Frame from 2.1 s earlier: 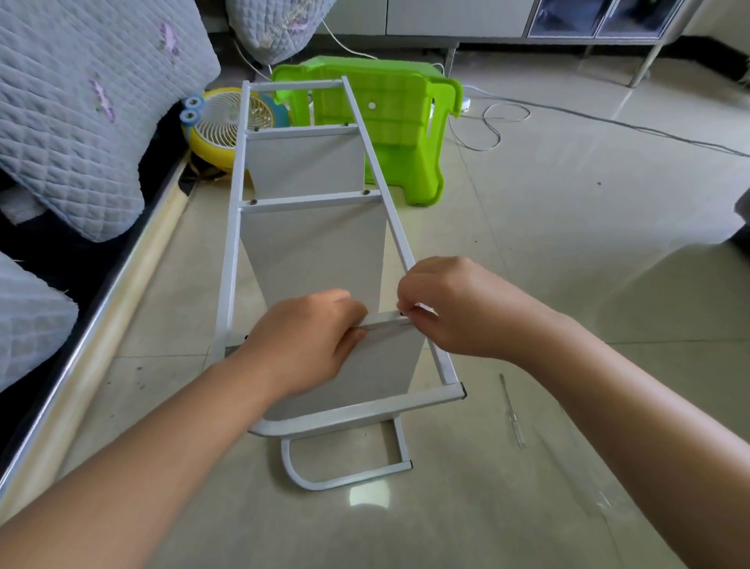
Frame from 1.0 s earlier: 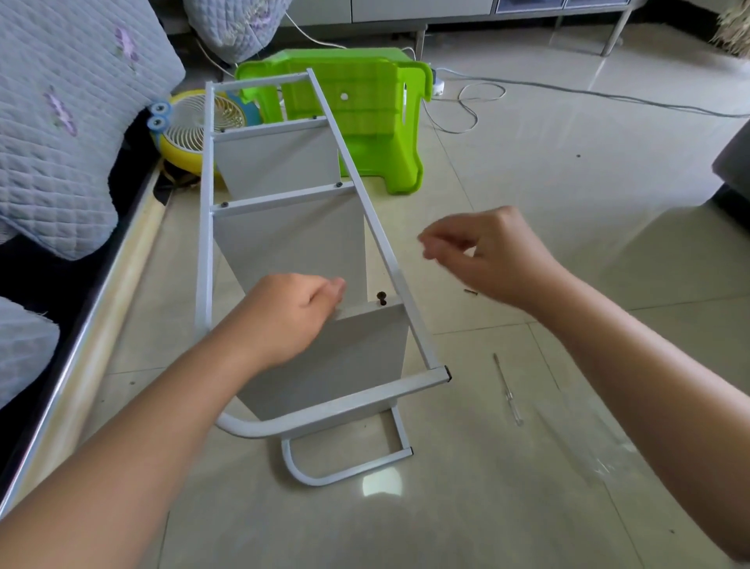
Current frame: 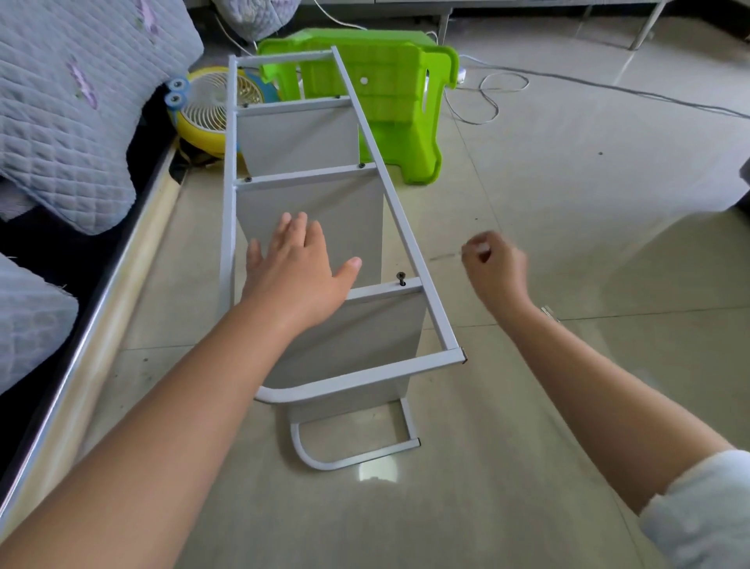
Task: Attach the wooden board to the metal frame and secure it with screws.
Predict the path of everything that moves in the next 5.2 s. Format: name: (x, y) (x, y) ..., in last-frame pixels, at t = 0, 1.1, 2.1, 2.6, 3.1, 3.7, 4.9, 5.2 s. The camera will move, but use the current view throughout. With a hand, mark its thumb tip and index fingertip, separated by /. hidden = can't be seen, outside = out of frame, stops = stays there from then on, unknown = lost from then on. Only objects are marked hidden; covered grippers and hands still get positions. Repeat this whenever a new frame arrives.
clear-handled screwdriver: (462, 252) (429, 214) (411, 212) (414, 213) (422, 221) (418, 215) (429, 221) (438, 234)
left hand: (349, 252)/(309, 211) (297, 247)/(235, 200) stops
right hand: (472, 247)/(464, 246) (439, 142)/(434, 171) (401, 147)/(401, 177) (380, 148)/(448, 175) (404, 185)/(417, 194) (397, 157)/(412, 192) (417, 201)/(414, 191) (424, 213)/(477, 225)

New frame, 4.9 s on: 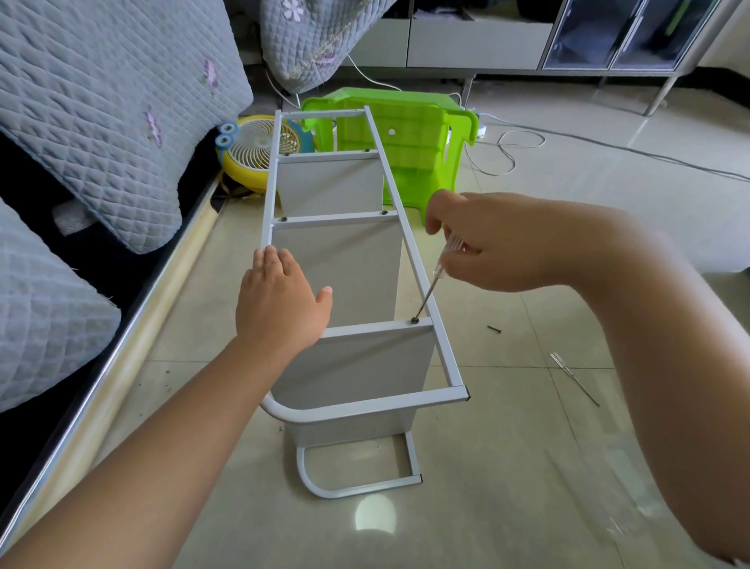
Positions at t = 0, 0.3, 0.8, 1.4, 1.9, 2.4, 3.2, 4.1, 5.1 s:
clear-handled screwdriver: (441, 269) (448, 280) (433, 276) (442, 272) (430, 285) (420, 291) (323, 291) (466, 219) (408, 173)
left hand: (323, 281)/(274, 239) (323, 280)/(274, 238) (325, 279)/(276, 238) (329, 276)/(282, 238) (329, 275)/(282, 236) (329, 275)/(280, 239) (271, 287)/(273, 253) (315, 252)/(295, 209) (310, 216)/(303, 198)
right hand: (432, 250)/(429, 241) (437, 261)/(482, 275) (417, 239)/(460, 246) (448, 255)/(474, 272) (433, 264)/(455, 277) (413, 268)/(429, 269) (312, 282)/(309, 279) (464, 206)/(466, 209) (409, 150)/(412, 151)

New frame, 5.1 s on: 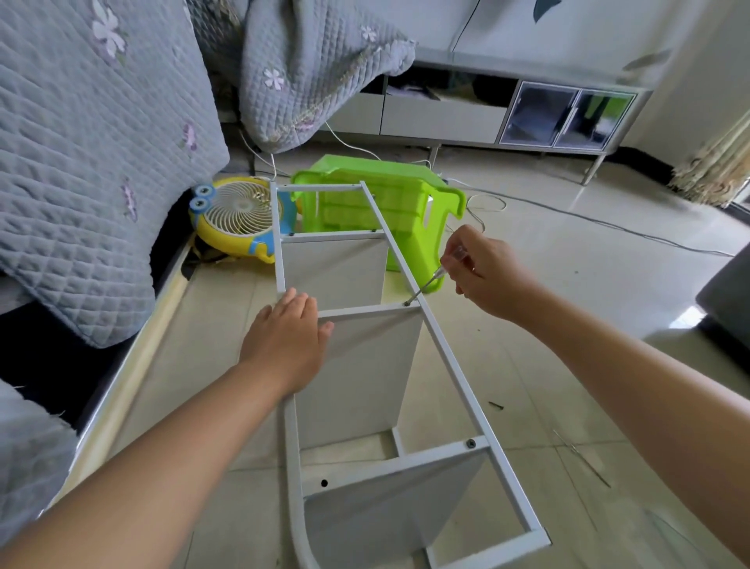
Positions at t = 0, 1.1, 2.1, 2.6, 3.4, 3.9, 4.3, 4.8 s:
clear-handled screwdriver: (439, 273) (418, 273) (425, 257) (322, 277) (323, 289) (321, 277) stops
left hand: (327, 313)/(314, 289) (322, 314)/(309, 283) (312, 304)/(292, 308) (270, 327)/(278, 311) (270, 327)/(276, 310) (273, 325)/(273, 303) (275, 323)/(268, 293) (275, 325)/(266, 291)
right hand: (442, 252)/(442, 252) (405, 251)/(426, 254) (423, 236)/(442, 254) (319, 265)/(314, 264) (315, 286)/(312, 280) (314, 271)/(312, 269) (311, 274)/(306, 272) (314, 277)/(306, 276)

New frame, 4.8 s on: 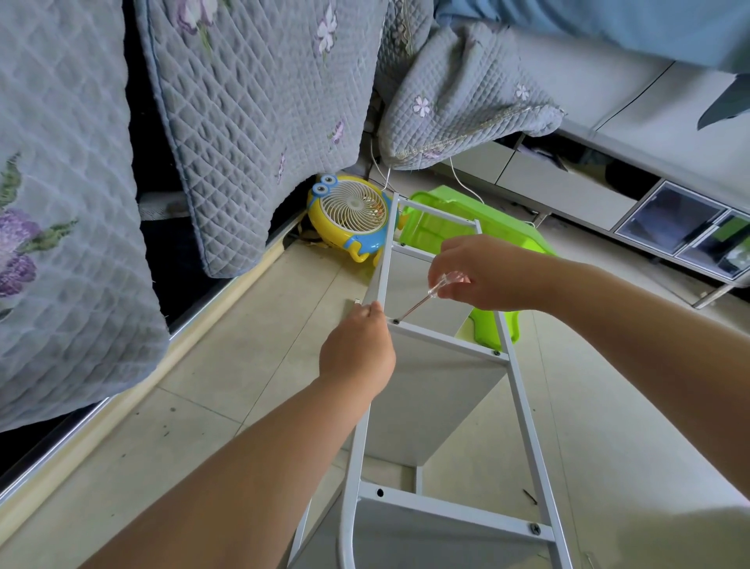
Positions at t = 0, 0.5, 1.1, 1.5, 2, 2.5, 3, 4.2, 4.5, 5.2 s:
clear-handled screwdriver: (431, 292) (422, 287) (435, 302) (432, 305) (544, 256) (516, 249) (515, 253) (504, 245) (522, 251) (511, 253)
left hand: (369, 317)/(371, 285) (368, 320)/(371, 297) (374, 318)/(374, 292) (374, 319)/(373, 299) (416, 281)/(397, 269) (413, 279)/(393, 249) (411, 279)/(393, 249) (416, 278)/(396, 249) stops
right hand: (430, 289)/(421, 285) (417, 273)/(428, 272) (437, 294)/(449, 317) (437, 295)/(445, 322) (549, 254)/(544, 255) (517, 237)/(514, 241) (516, 240)/(516, 246) (507, 230)/(513, 232) (531, 235)/(552, 251) (517, 244)/(524, 265)

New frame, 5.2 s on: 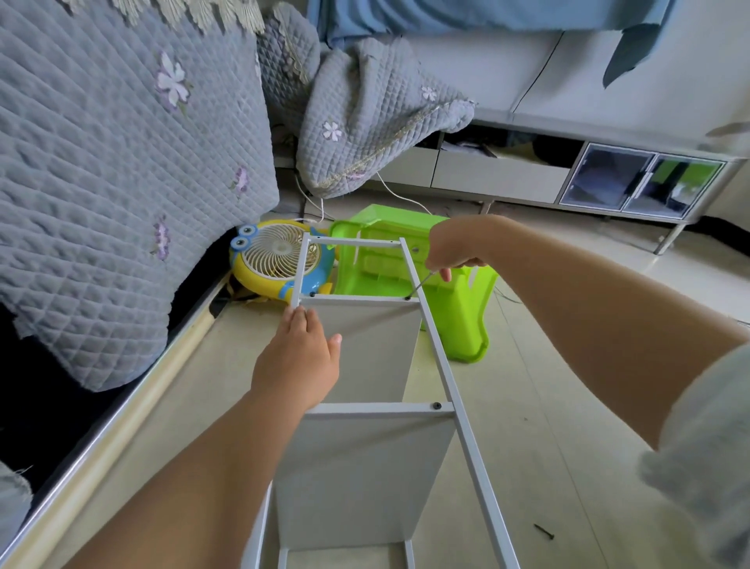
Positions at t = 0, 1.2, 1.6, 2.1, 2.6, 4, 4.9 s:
clear-handled screwdriver: (430, 273) (331, 269) (328, 268) (324, 269) (313, 263) (317, 265) outside
left hand: (332, 328)/(307, 299) (310, 331)/(287, 303) (310, 330)/(287, 302) (310, 332)/(288, 304) (309, 340)/(291, 308) (307, 347)/(289, 314) (510, 425)/(478, 381)
right hand: (434, 262)/(448, 283) (336, 261)/(338, 265) (334, 259)/(333, 263) (326, 268)/(324, 267) (321, 242)/(330, 247) (328, 240)/(331, 247) outside

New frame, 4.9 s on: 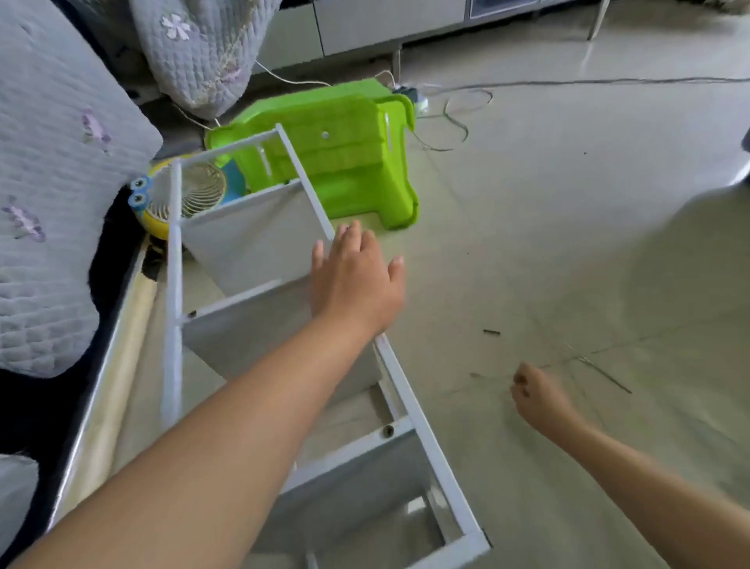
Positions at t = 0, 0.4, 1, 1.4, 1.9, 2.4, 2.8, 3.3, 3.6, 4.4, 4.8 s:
clear-handled screwdriver: (506, 379) (490, 388) (489, 396) stops
black screw: (492, 332) (492, 332) (487, 364) (437, 308) (291, 223) (272, 370) (221, 442) (203, 491) (200, 501) (202, 521) (207, 491)
left hand: (392, 253)/(362, 228) (393, 269)/(363, 235) (395, 261)/(373, 244) (363, 284)/(348, 289) (269, 486)/(273, 453) (251, 488)/(235, 470) (230, 494)/(216, 479) (181, 531)/(196, 455) (183, 530)/(187, 470) (173, 546)/(183, 494) (193, 521)/(184, 491)
right hand: (515, 385)/(517, 392) (503, 380)/(511, 384) (500, 364)/(496, 360) (456, 308)/(449, 308) (299, 205)/(298, 204) (272, 364)/(264, 358) (217, 429)/(212, 427) (202, 476)/(188, 484) (191, 503)/(202, 491) (198, 518)/(206, 513) (202, 487)/(207, 486)

